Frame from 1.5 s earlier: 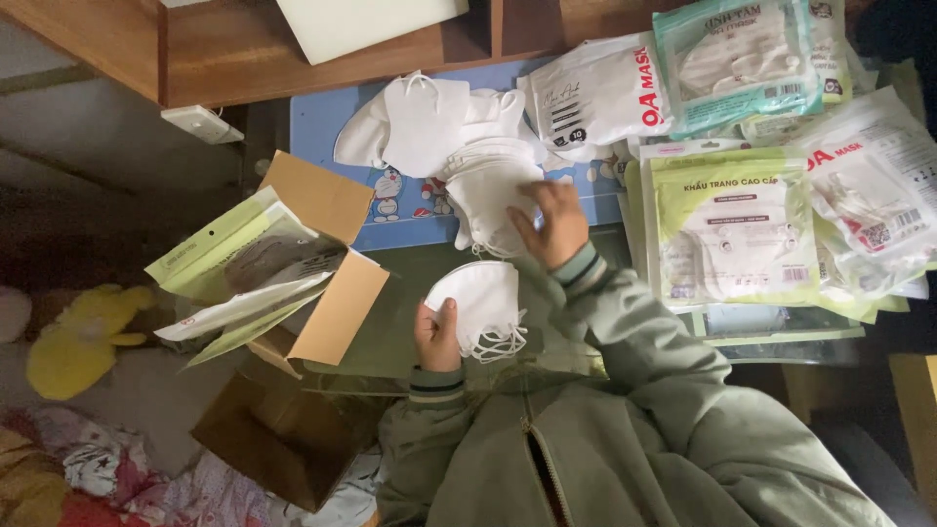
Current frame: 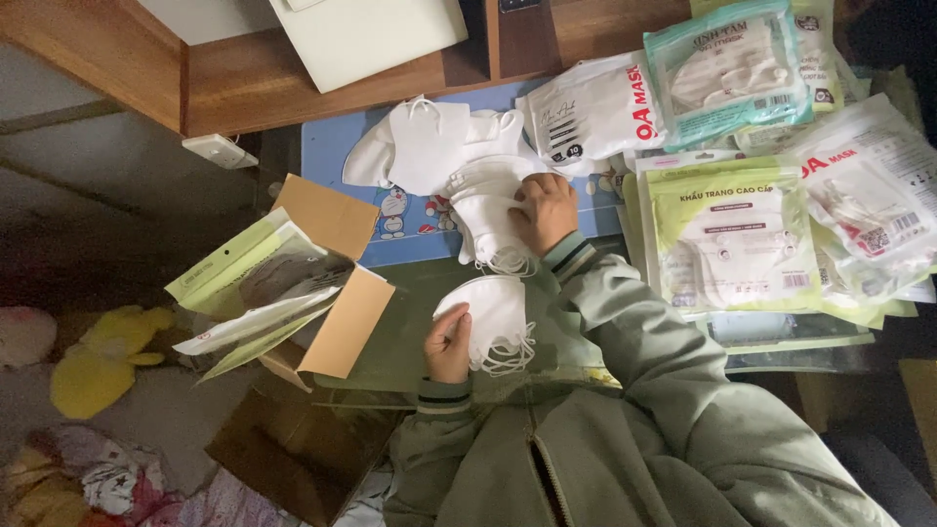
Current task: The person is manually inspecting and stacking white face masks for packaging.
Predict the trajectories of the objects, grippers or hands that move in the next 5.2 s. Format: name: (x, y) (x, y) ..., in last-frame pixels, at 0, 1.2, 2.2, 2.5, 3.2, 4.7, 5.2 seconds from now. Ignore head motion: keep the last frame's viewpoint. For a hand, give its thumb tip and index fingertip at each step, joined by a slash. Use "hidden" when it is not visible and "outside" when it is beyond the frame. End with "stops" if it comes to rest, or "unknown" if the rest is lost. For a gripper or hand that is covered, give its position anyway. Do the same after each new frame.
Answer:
white face mask: (495, 222) (496, 224) (495, 324) (496, 326) hidden hidden hidden
white face mask: hidden hidden (503, 225) (503, 225) (504, 265) (495, 322) hidden
right hand: (515, 211)/(523, 198) (512, 227)/(517, 201) (493, 267)/(495, 257) (514, 237)/(519, 197) (515, 243)/(518, 241) (525, 223)/(534, 197) (540, 214)/(534, 205)

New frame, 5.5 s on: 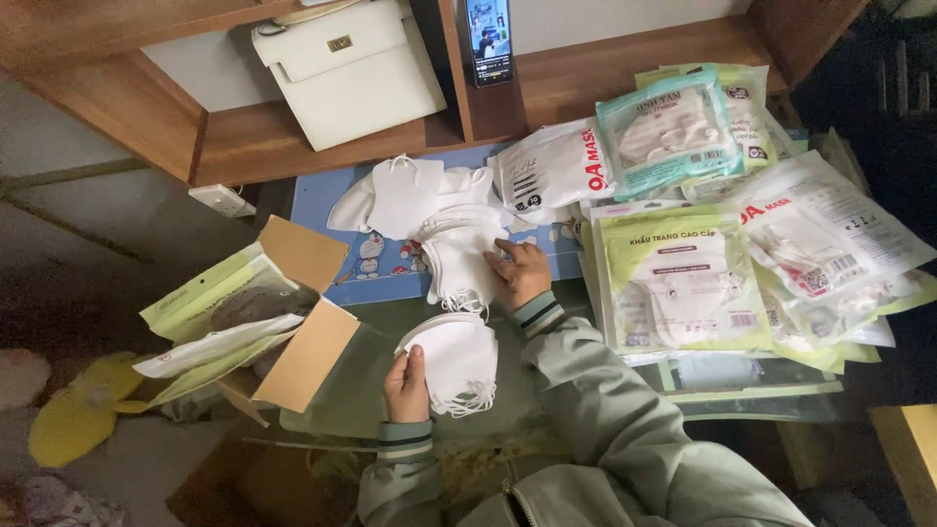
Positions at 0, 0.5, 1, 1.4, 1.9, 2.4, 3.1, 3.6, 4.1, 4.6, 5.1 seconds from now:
stack of white face masks: (452, 360) (451, 343) (454, 303) (437, 331) (433, 350) (439, 352) (438, 349) (439, 353) (433, 356) (432, 346) (438, 346)
white face mask: (471, 261) (512, 239) (470, 302) (437, 331) (434, 350) (440, 352) (439, 350) (440, 353) hidden hidden hidden
white face mask: hidden hidden hidden hidden (422, 266) (422, 266) (422, 266) (429, 264) (419, 303) (420, 341) hidden
left hand: (419, 348)/(423, 347) (413, 330)/(420, 332) (410, 302)/(414, 299) (414, 327)/(422, 332) (400, 350)/(398, 333) (420, 347)/(415, 333) (417, 345)/(416, 332) (419, 345)/(417, 332) (378, 340)/(404, 328) (403, 336)/(407, 342) (408, 335)/(410, 334)
right hand: (493, 260)/(485, 254) (555, 234)/(553, 234) (498, 267)/(496, 261) (452, 299)/(448, 295) (446, 294)/(441, 267) (452, 268)/(465, 223) (469, 264)/(475, 251) (468, 266)/(476, 246) (462, 280)/(467, 277) (461, 280)/(465, 278) (463, 271)/(475, 234)

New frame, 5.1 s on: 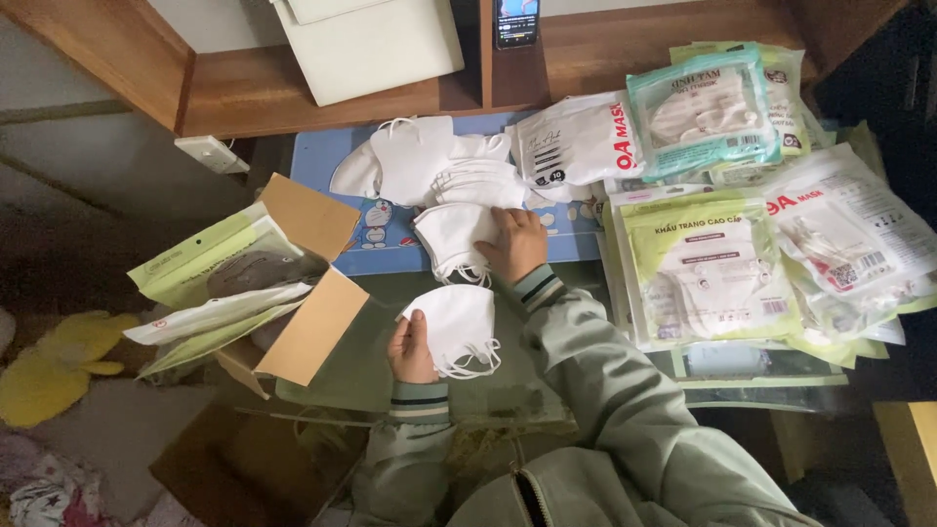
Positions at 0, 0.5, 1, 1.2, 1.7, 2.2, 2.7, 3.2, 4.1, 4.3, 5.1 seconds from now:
white face mask: (457, 236) (477, 221) (480, 228) (477, 231) (456, 300) (446, 313) hidden hidden hidden hidden hidden
white face mask: hidden hidden hidden hidden hidden (474, 226) (478, 224) (459, 279) (450, 314) hidden hidden
right hand: (478, 247)/(494, 208) (505, 229)/(521, 201) (510, 224)/(519, 212) (514, 217)/(517, 215) (479, 270)/(481, 266) (468, 283)/(472, 280) (495, 234)/(515, 205) (486, 254)/(488, 251) (485, 241)/(492, 227) (469, 243)/(492, 205) (505, 230)/(512, 217)

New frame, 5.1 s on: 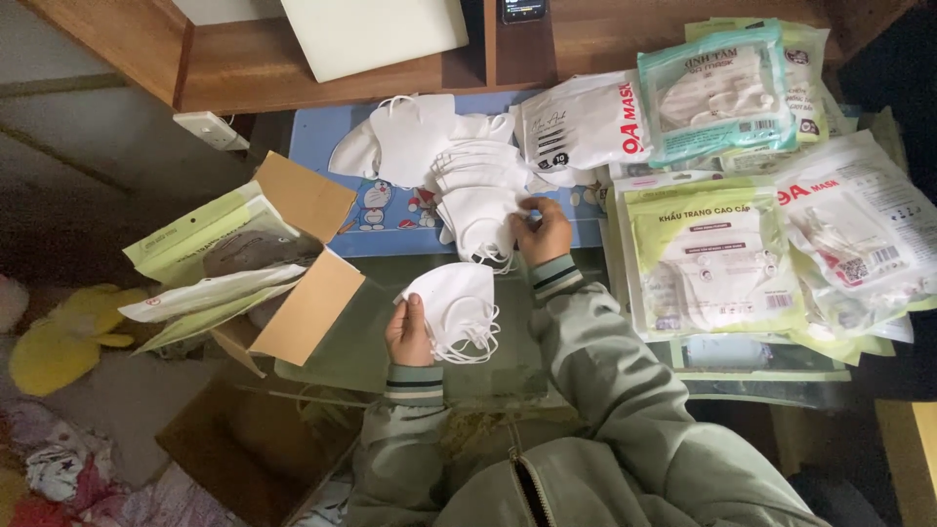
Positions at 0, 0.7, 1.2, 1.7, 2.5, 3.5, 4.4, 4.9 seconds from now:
white face mask: (480, 221) (490, 211) (450, 288) (445, 296) hidden hidden hidden hidden
white face mask: hidden hidden (477, 216) (477, 216) (475, 218) (488, 210) (448, 297) hidden
right hand: (515, 215)/(523, 201) (517, 212)/(522, 208) (473, 265)/(471, 264) (469, 274)/(467, 271) (485, 234)/(513, 181) (530, 200)/(528, 200) (490, 233)/(507, 204) (504, 222)/(509, 218)

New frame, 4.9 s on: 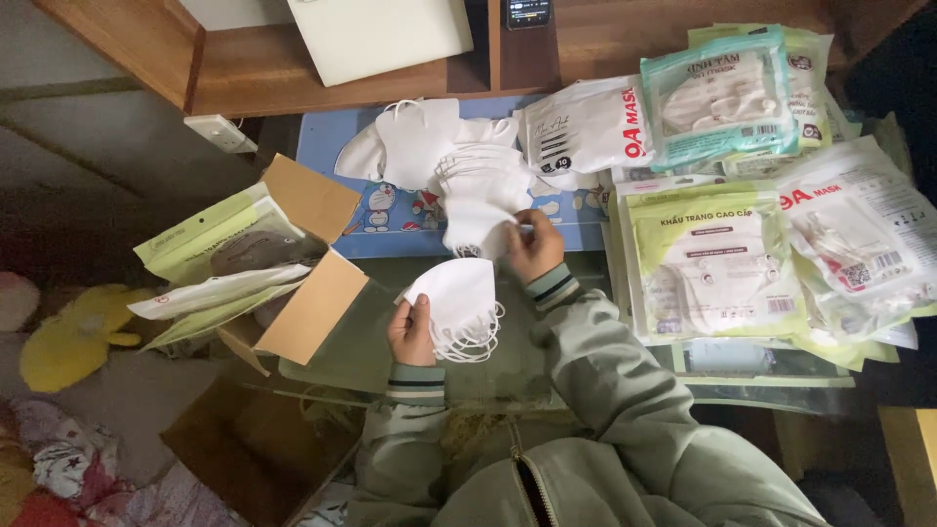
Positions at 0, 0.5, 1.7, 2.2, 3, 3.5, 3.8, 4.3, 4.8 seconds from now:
stack of white face masks: (452, 300) (452, 313) (478, 299) (452, 294) (457, 288) (455, 288) (453, 287) (448, 292) (457, 286)
white face mask: (479, 227) (457, 292) hidden hidden hidden hidden hidden hidden hidden
white face mask: hidden (489, 204) (500, 207) (478, 232) (467, 282) hidden hidden hidden hidden
white face mask: hidden hidden hidden hidden (490, 196) (485, 205) (520, 186) (470, 276) (467, 281)
left hand: (424, 299)/(419, 292) (415, 296)/(417, 290) (457, 302)/(451, 281) (441, 279)/(443, 268) (439, 280)/(442, 276) (440, 278)/(445, 272) (437, 276)/(442, 271) (426, 280)/(434, 271) (439, 279)/(443, 273)
right hand: (509, 223)/(515, 219) (480, 273)/(483, 274) (520, 218)/(539, 189) (512, 222)/(507, 222) (504, 199)/(533, 165) (520, 195)/(526, 180) (566, 193)/(568, 190) (502, 247)/(503, 244) (519, 208)/(527, 202)

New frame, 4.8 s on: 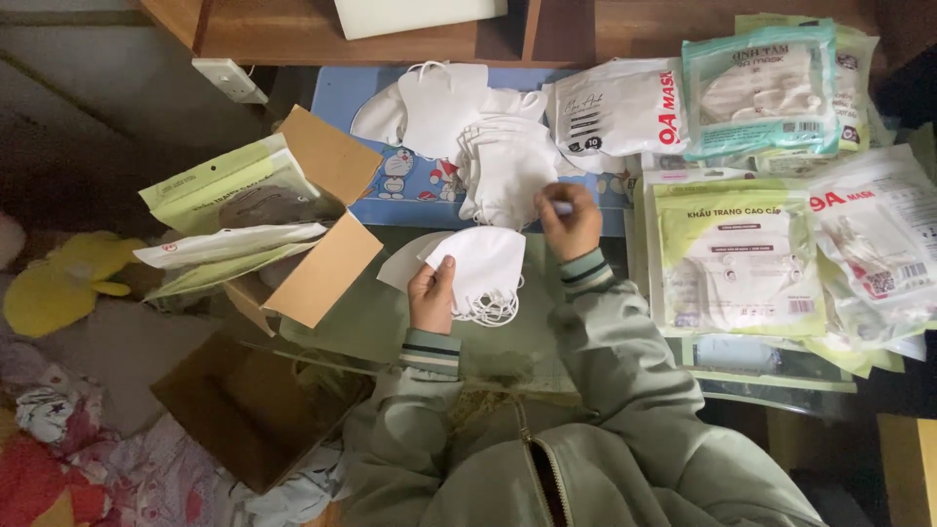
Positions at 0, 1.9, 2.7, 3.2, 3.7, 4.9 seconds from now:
white face mask: (511, 179) (511, 179) (511, 180) (500, 251) (491, 265) hidden
white face mask: hidden hidden hidden (509, 178) (509, 178) (500, 258)
left hand: (451, 261)/(454, 255) (453, 260)/(455, 267) (464, 267)/(462, 257) (448, 253)/(455, 249) (460, 260)/(466, 271) (448, 258)/(454, 258)

